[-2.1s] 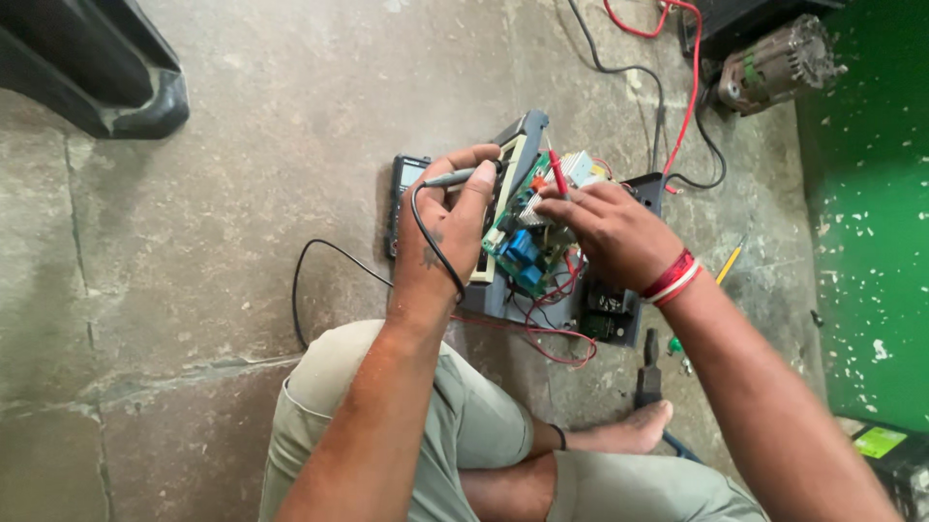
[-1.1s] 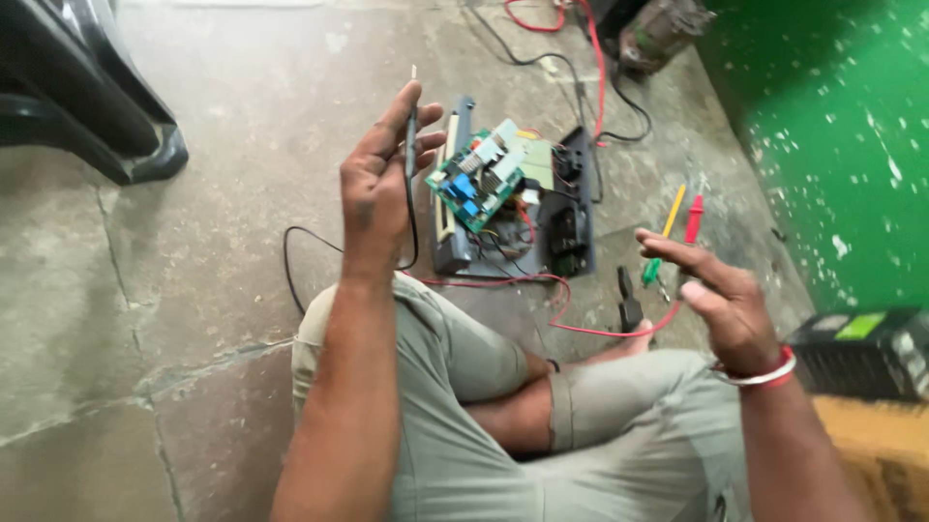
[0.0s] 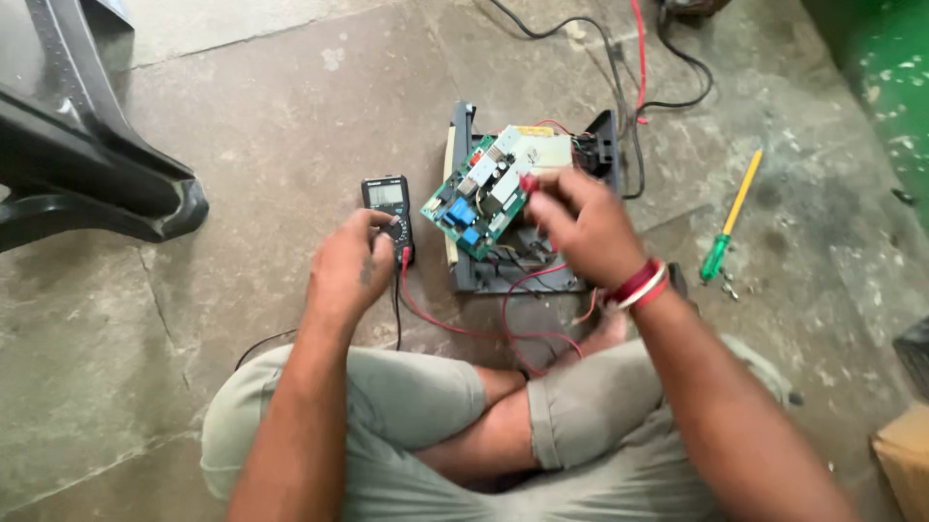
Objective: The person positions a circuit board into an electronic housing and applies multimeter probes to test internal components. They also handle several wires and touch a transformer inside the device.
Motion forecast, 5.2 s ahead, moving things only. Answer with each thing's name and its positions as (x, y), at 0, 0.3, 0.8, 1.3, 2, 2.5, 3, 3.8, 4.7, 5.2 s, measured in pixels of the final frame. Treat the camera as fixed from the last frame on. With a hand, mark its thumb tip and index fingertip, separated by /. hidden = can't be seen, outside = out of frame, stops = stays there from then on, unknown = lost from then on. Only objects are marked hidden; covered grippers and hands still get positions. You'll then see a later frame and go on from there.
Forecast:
red multimeter probe: (531, 188) (502, 260) (491, 259) (469, 301) stops
black multimeter probe: (380, 232) (422, 288) (432, 251) stops
left hand: (393, 238)/(397, 219) (430, 286)/(438, 265) (442, 248)/(434, 239) (451, 248)/(439, 246) (442, 251)/(441, 237) (439, 249)/(440, 237) stops
right hand: (533, 196)/(525, 179) (507, 265)/(498, 243) (481, 263)/(493, 262) (467, 273)/(463, 281) (459, 265)/(463, 277) stops

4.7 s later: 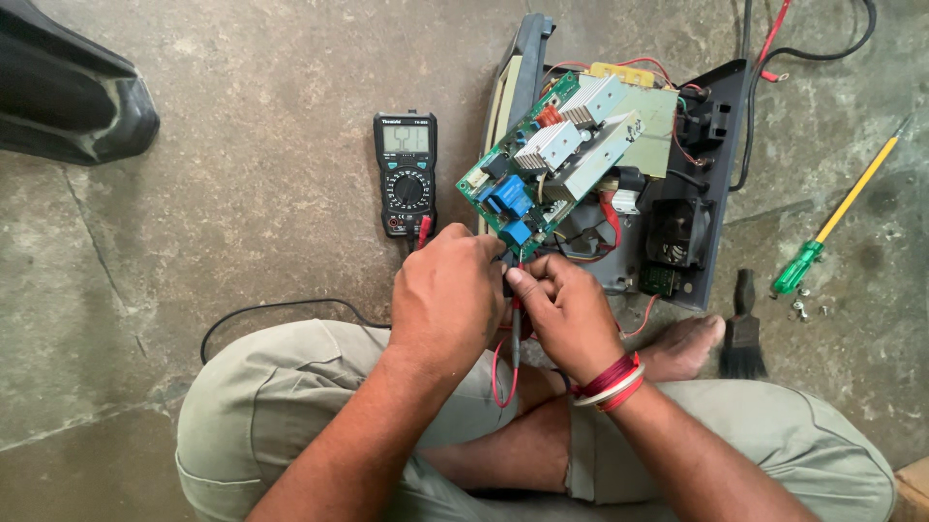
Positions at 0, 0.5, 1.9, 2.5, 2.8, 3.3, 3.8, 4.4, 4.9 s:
left hand: (495, 267)/(498, 248) (493, 264)/(498, 247) (503, 280)/(496, 265) (502, 279)/(494, 267) (503, 282)/(493, 267) (502, 280)/(494, 263) (497, 273)/(492, 267) (501, 260)/(494, 248) (512, 267)/(488, 251)

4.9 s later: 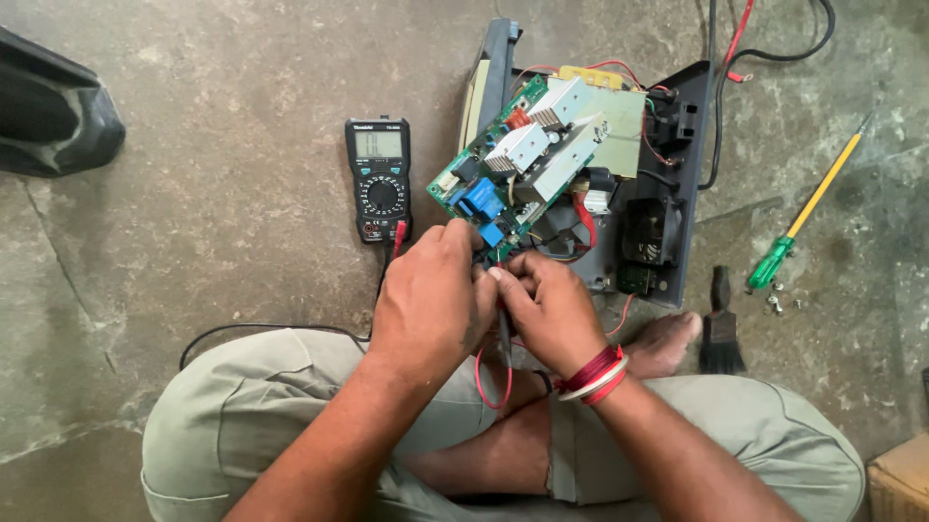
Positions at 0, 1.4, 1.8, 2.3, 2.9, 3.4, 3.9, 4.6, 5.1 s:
left hand: (488, 272)/(463, 257) (493, 276)/(477, 270) (494, 275)/(482, 270) (494, 271)/(493, 259) (495, 271)/(491, 261) (493, 270)/(490, 264) (494, 274)/(490, 264) (494, 272)/(493, 258) (494, 266)/(494, 252)
right hand: (498, 273)/(504, 287) (492, 270)/(501, 283) (495, 271)/(503, 284) (497, 269)/(502, 278) (500, 265)/(506, 275) (500, 265)/(507, 275) (503, 266)/(510, 275) (505, 262)/(516, 267) (501, 263)/(513, 264)

